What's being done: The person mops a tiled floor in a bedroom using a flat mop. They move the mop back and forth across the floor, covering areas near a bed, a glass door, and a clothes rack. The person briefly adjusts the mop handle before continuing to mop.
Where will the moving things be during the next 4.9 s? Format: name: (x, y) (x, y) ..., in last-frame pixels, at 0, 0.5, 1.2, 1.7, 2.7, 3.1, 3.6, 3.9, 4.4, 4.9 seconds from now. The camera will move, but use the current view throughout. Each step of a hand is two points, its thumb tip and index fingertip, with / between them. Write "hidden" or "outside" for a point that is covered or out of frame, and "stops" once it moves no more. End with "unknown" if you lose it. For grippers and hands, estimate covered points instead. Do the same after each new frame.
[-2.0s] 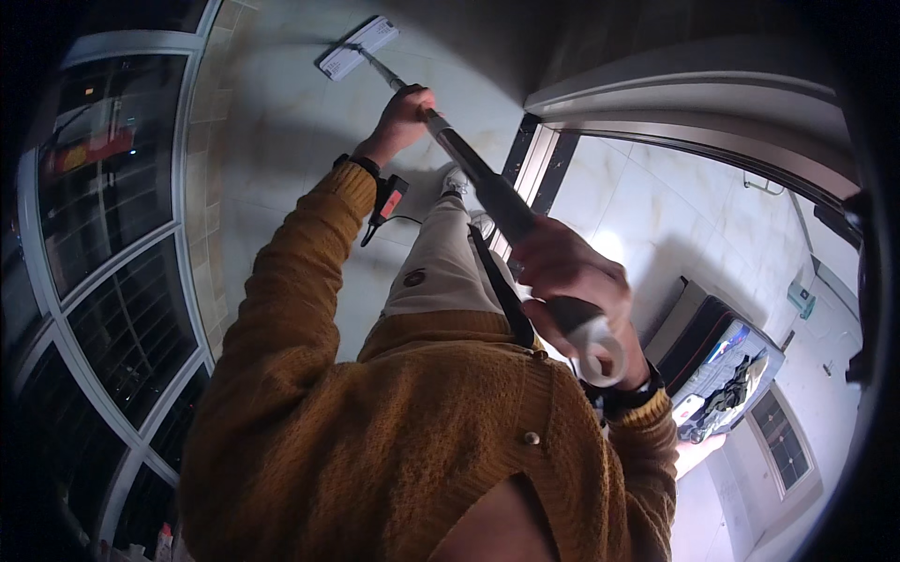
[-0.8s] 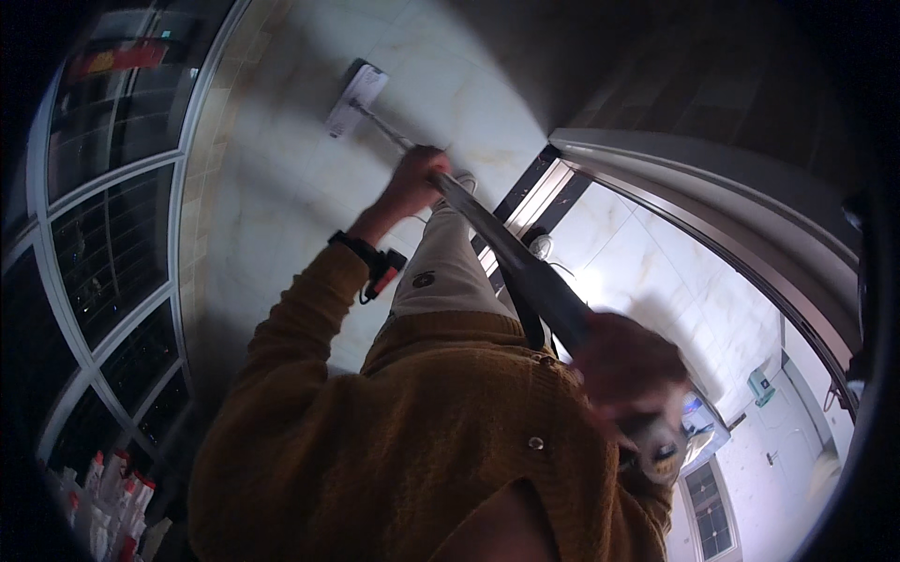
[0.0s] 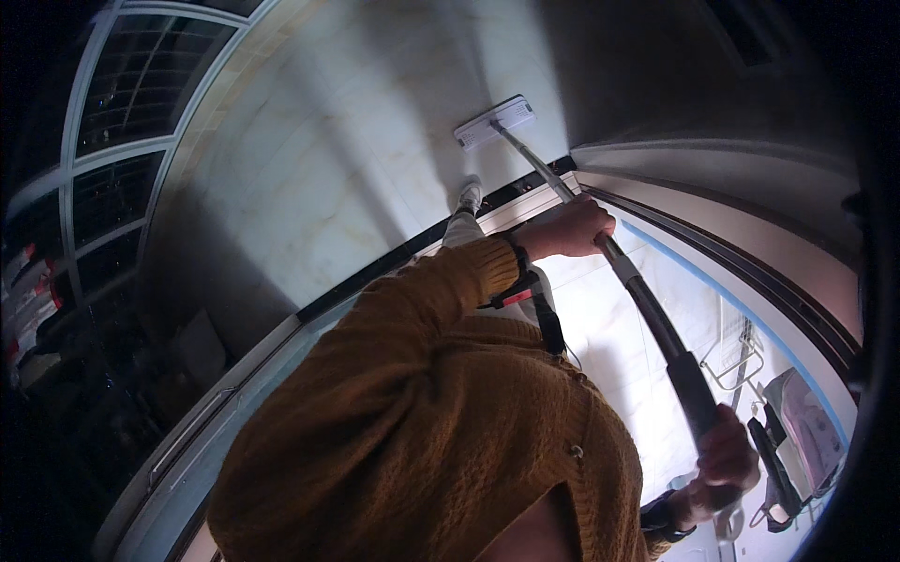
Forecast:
flat mop with gray handle: (596, 233) (415, 122) (563, 199) (388, 156) (518, 174) (366, 199) (537, 211) (583, 205) (445, 248) (556, 179)
left hand: (608, 252)/(601, 241) (424, 126)/(426, 120) (597, 225)/(589, 211) (434, 164)/(425, 162) (566, 191)/(559, 176) (414, 204)/(407, 194) (576, 206)/(567, 195) (607, 194)/(605, 185) (476, 227)/(466, 223) (589, 163)/(588, 161)
right hand: (687, 491)/(703, 480) (484, 270)/(490, 244) (736, 463)/(750, 453) (547, 327)/(576, 275) (793, 434)/(818, 388) (468, 256)/(499, 208) (798, 419)/(812, 408) (840, 393)/(843, 382) (613, 360)/(630, 339) (826, 417)/(839, 409)

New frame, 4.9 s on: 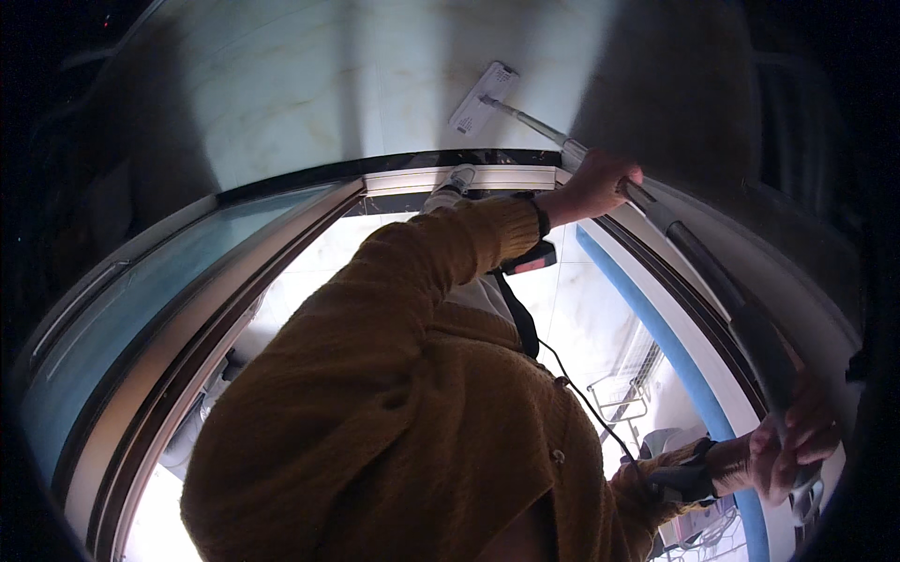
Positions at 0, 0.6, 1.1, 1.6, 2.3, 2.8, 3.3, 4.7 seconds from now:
flat mop with gray handle: (629, 190) (617, 151) (594, 201) (637, 177) (624, 204) (631, 157) (626, 145) (661, 190)
left hand: (628, 184)/(632, 183) (619, 160)/(625, 154) (598, 214)/(598, 207) (641, 198)/(635, 184) (619, 222)/(616, 218) (623, 168)/(621, 161) (631, 170)/(616, 157) (646, 214)/(642, 205)
right hand: (779, 449)/(785, 448) (754, 358)/(756, 342) (756, 414)/(744, 414) (801, 415)/(789, 386) (782, 403)/(771, 390) (804, 399)/(799, 376) (820, 316)/(811, 333) (794, 354)/(787, 354)

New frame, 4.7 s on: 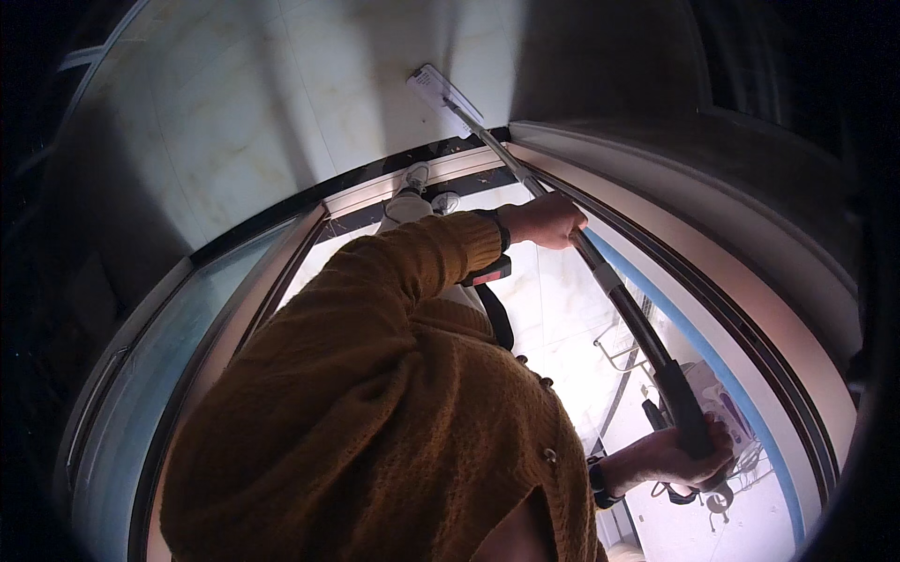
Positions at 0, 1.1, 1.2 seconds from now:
flat mop with gray handle: (575, 233) (462, 183) (472, 168)
left hand: (575, 241)/(569, 232) (501, 161)/(487, 151) (495, 146)/(482, 139)
right hand: (732, 445)/(721, 445) (765, 540)/(761, 534) (820, 461)/(832, 429)

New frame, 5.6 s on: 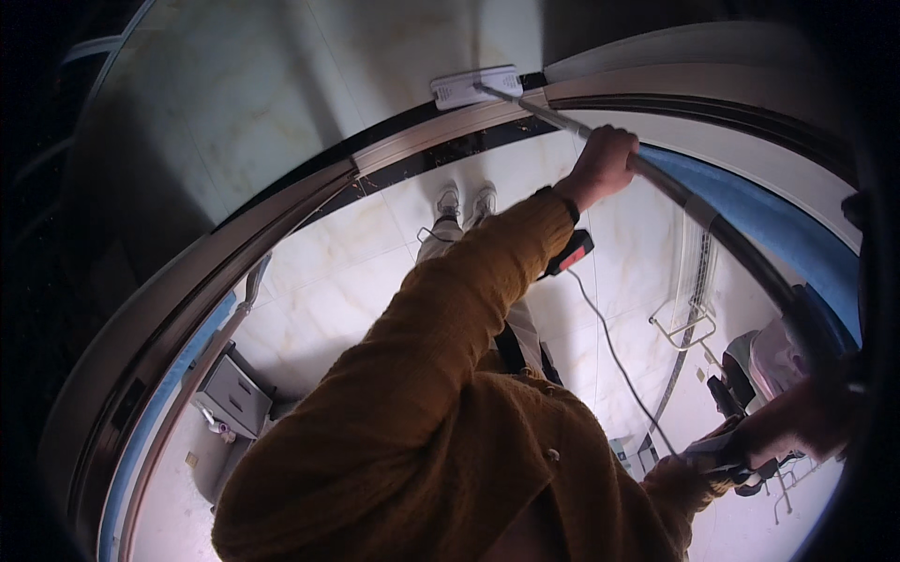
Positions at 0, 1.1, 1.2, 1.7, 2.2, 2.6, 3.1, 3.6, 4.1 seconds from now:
flat mop with gray handle: (636, 163) (598, 307) (609, 317) (637, 298) (652, 263) (705, 307) (566, 367) (365, 426) (351, 406)
left hand: (632, 158)/(629, 157) (567, 261)/(567, 259) (567, 263)/(570, 262) (575, 224)/(580, 224) (609, 216)/(612, 215) (691, 272)/(690, 269) (549, 300)/(546, 298) (373, 360)/(355, 365) (350, 356)/(356, 349)

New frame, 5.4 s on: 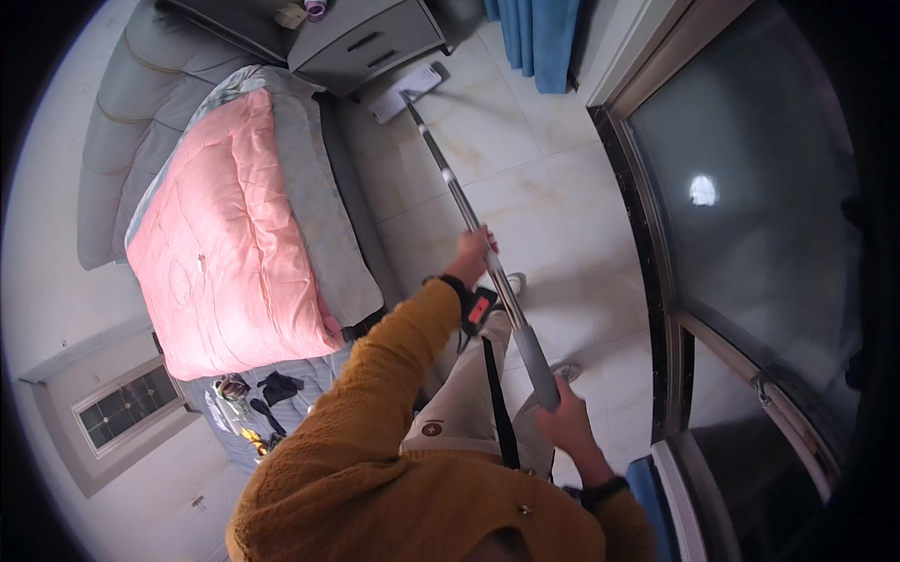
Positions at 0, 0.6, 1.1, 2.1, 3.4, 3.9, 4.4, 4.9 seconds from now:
flat mop with gray handle: (474, 228) (458, 217) (542, 402) (503, 339) (528, 375) (451, 179) (451, 165) (489, 250)
left hand: (486, 226)/(485, 232) (472, 232)/(458, 222) (546, 408)/(530, 402) (504, 318)/(508, 319) (541, 402)/(539, 405) (456, 188)/(455, 183) (457, 185)/(456, 173) (502, 296)/(490, 278)
right hand: (538, 404)/(549, 376) (490, 345)/(505, 308) (544, 529)/(558, 504) (530, 505)/(548, 474) (546, 545)/(563, 519) (503, 309)/(509, 273) (488, 265)/(494, 239) (523, 398)/(533, 376)

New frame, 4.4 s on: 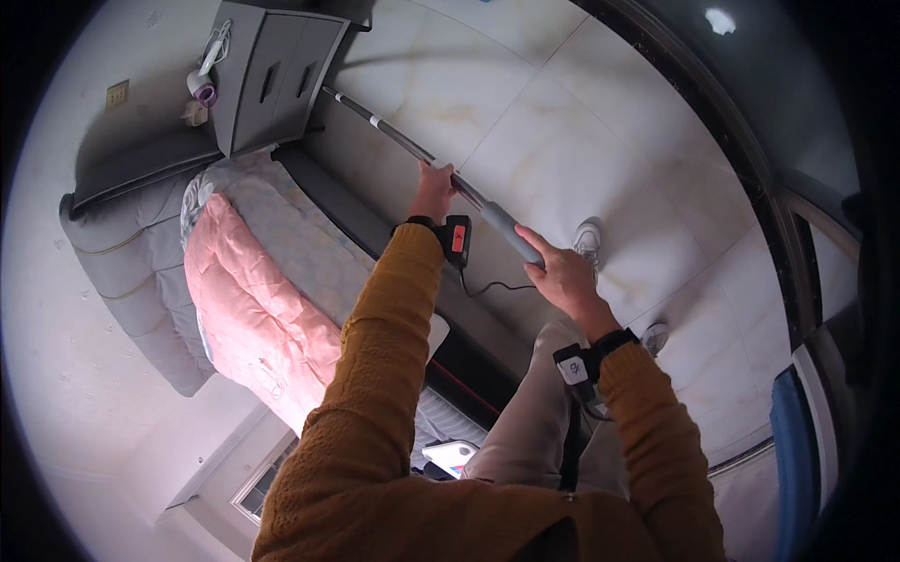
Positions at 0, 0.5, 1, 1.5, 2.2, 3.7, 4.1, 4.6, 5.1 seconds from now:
flat mop with gray handle: (426, 159) (531, 235) (589, 264) (539, 105) (563, 142) (699, 296) (731, 433) (693, 411) (672, 409)
left hand: (456, 171)/(445, 158) (576, 279)/(552, 262) (631, 313)/(627, 308) (581, 117)/(571, 121) (607, 148)/(597, 177) (706, 300)/(695, 289) (736, 459)/(729, 458) (709, 374)/(709, 379) (693, 397)/(683, 389)
right hand: (534, 265)/(525, 227) (634, 407)/(640, 376) (667, 479)/(685, 447) (672, 353)/(684, 298) (664, 364)/(678, 310) (696, 534)/(723, 499) outside outside/(703, 551) outside/(698, 548)

